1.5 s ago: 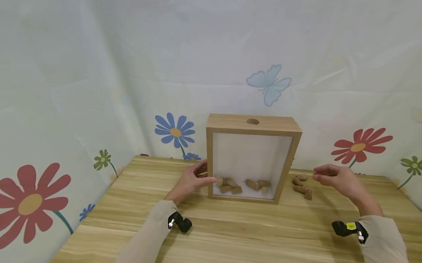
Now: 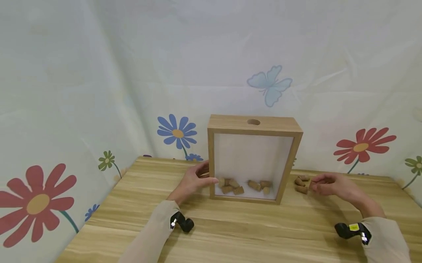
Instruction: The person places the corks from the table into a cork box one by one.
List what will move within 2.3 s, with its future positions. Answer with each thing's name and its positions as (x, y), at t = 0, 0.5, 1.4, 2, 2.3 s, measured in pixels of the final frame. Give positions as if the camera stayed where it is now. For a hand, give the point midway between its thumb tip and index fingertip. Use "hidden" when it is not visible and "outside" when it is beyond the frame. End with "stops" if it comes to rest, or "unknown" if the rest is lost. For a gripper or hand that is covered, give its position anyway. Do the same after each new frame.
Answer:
brown cork: (313, 187) (311, 168) (306, 115) (266, 114) (255, 115)
right hand: (305, 184) (305, 164) (302, 115) (263, 113) (252, 114)

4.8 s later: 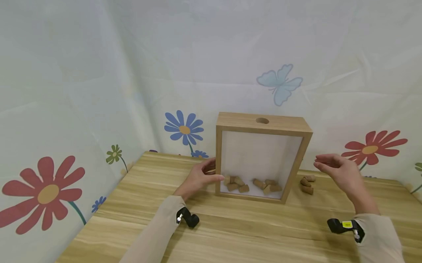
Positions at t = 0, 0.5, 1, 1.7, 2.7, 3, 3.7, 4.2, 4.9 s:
brown cork: (307, 189) (307, 189) (307, 190) (308, 185) (316, 161) (320, 148) (316, 108) (285, 108) (265, 115)
right hand: (308, 160) (304, 179) (304, 185) (304, 183) (310, 159) (315, 148) (308, 109) (279, 108) (258, 116)

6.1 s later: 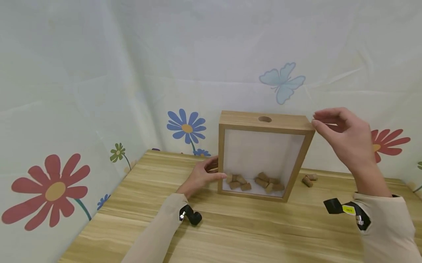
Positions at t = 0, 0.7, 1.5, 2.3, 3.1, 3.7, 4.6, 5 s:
brown cork: (307, 182) (307, 182) (307, 182) (306, 182) (314, 170) (319, 151) (299, 114) (276, 116)
right hand: (307, 120) (314, 151) (302, 171) (298, 179) (306, 168) (312, 149) (293, 114) (271, 115)

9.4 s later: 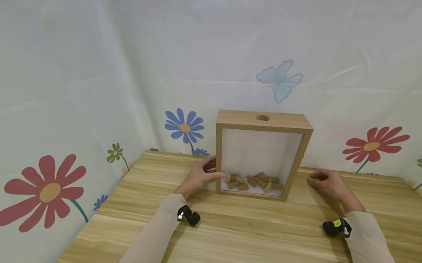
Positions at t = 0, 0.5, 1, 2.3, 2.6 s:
brown cork: (313, 178) (313, 174) (315, 165) (293, 110) (275, 111)
right hand: (303, 178) (304, 172) (305, 160) (286, 109) (269, 110)

